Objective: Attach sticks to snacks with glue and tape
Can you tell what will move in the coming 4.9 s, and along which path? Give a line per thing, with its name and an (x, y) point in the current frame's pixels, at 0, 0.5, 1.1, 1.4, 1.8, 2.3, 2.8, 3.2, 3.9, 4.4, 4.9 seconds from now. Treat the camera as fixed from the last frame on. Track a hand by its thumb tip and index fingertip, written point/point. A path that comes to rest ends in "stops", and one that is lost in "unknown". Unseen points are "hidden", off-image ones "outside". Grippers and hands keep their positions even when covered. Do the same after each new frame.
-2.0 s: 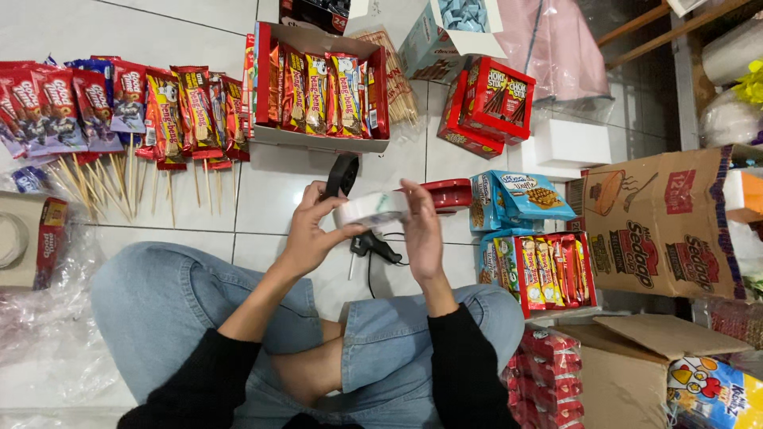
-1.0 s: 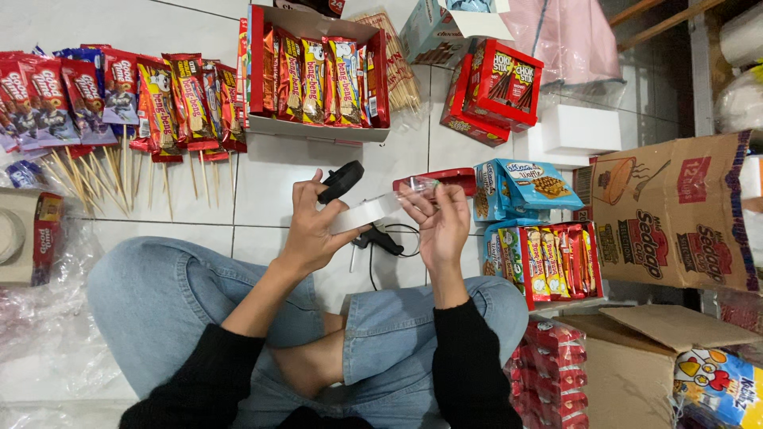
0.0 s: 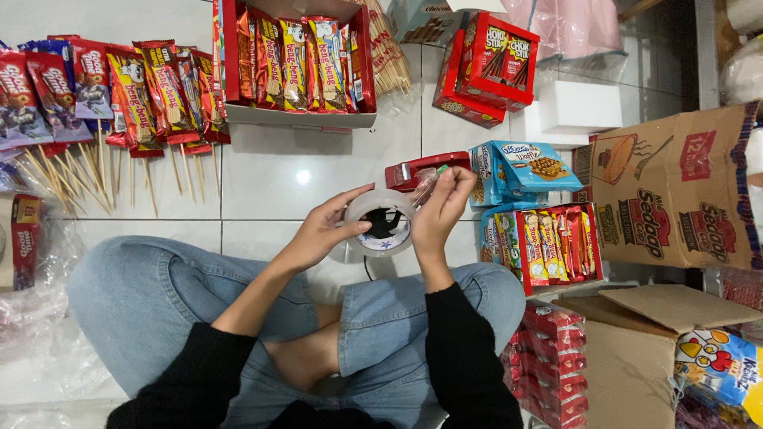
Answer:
clear tape roll: (380, 222) (371, 223) (366, 215) (373, 214) (461, 164) (468, 150) (453, 157) (448, 162) (457, 162) (470, 161) (459, 166)
black tape dispenser spool: (379, 223) (372, 223) (368, 216) (375, 221) (465, 174) (471, 160) (456, 167) hidden hidden hidden hidden
left hand: (370, 226)/(371, 185) (374, 245)/(372, 208) (367, 216)/(363, 202) (378, 227)/(366, 204) (448, 185)/(451, 149) (458, 166)/(463, 142) (436, 173)/(441, 154) (435, 175)/(441, 158) (440, 173)/(439, 159) (452, 163)/(448, 159) (413, 177)/(412, 169)
right hand: (454, 175)/(446, 178) (432, 166)/(422, 169) (427, 169)/(422, 170) (426, 173)/(422, 171) (515, 142)/(511, 141) (504, 140)/(503, 138) (477, 143)/(478, 142) (468, 147)/(470, 148) (475, 134)/(475, 141) (451, 172)/(465, 142) (468, 178)/(459, 154)

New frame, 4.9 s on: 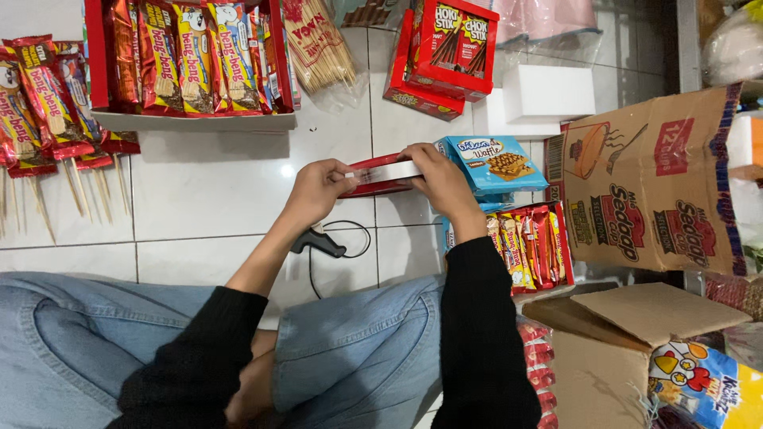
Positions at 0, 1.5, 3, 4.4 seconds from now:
clear tape roll: (403, 170) (388, 173) (391, 124) (393, 126)
red tape dispenser: (384, 178) (384, 178) (374, 140) (375, 143)
scrap of clear tape with green tab: hidden (313, 175) (365, 190) (384, 201)
left hand: (353, 184)/(353, 174) (318, 172)/(319, 176) (368, 201)/(363, 199) (379, 203)/(377, 206)
right hand: (414, 183)/(401, 157) (398, 181)/(388, 164) (375, 176)/(405, 119) (390, 200)/(393, 203)

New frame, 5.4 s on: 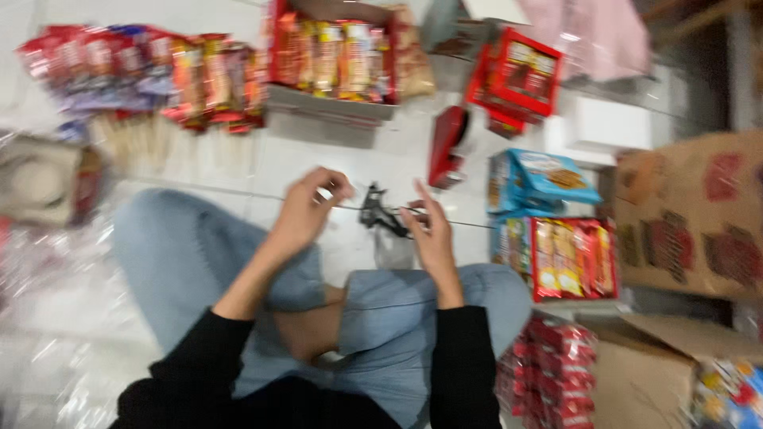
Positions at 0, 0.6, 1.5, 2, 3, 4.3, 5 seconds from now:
scrap of clear tape with green tab: (337, 192) outside hidden hidden hidden hidden hidden
left hand: (349, 191)/(349, 187) (36, 162)/(38, 165) (83, 169)/(75, 171) (213, 118)/(210, 101) (315, 150)/(327, 133) (300, 144)/(305, 137) (321, 151)/(288, 116)
right hand: (405, 212)/(419, 186) (389, 216)/(390, 207) (388, 216)/(393, 209) (375, 98)/(383, 89) (367, 181)/(352, 173) (339, 193)/(337, 172) (347, 191)/(349, 166)

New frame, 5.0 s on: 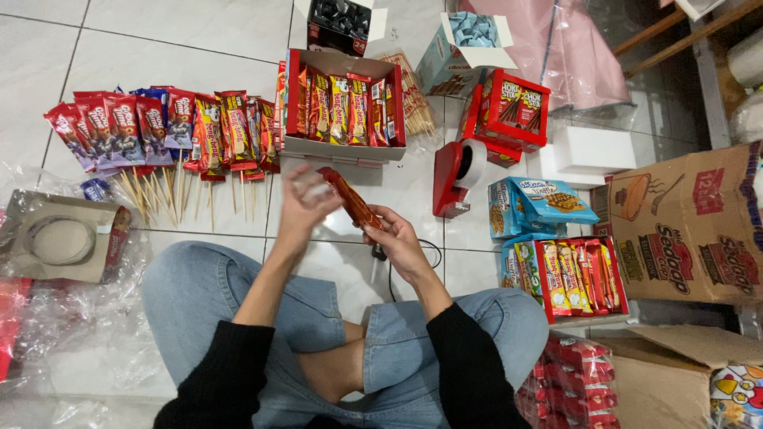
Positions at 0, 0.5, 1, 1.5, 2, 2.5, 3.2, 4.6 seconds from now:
red-orange wrapped snack bar: (353, 203) (354, 209) (342, 206) (336, 196) (336, 196) (318, 192) (371, 225) (345, 174)
left hand: (342, 197)/(307, 165) (346, 203)/(350, 193) (327, 199)/(330, 201) (323, 193)/(318, 184) (332, 197)/(330, 193) (301, 191)/(302, 194) (369, 227)/(368, 224) (357, 214)/(353, 173)
right hand: (365, 231)/(364, 207) (369, 236)/(364, 212) (361, 241)/(357, 217) (356, 231)/(355, 216) (367, 219)/(371, 226) (349, 228)/(345, 215) (384, 224)/(382, 219) (437, 140)/(435, 142)

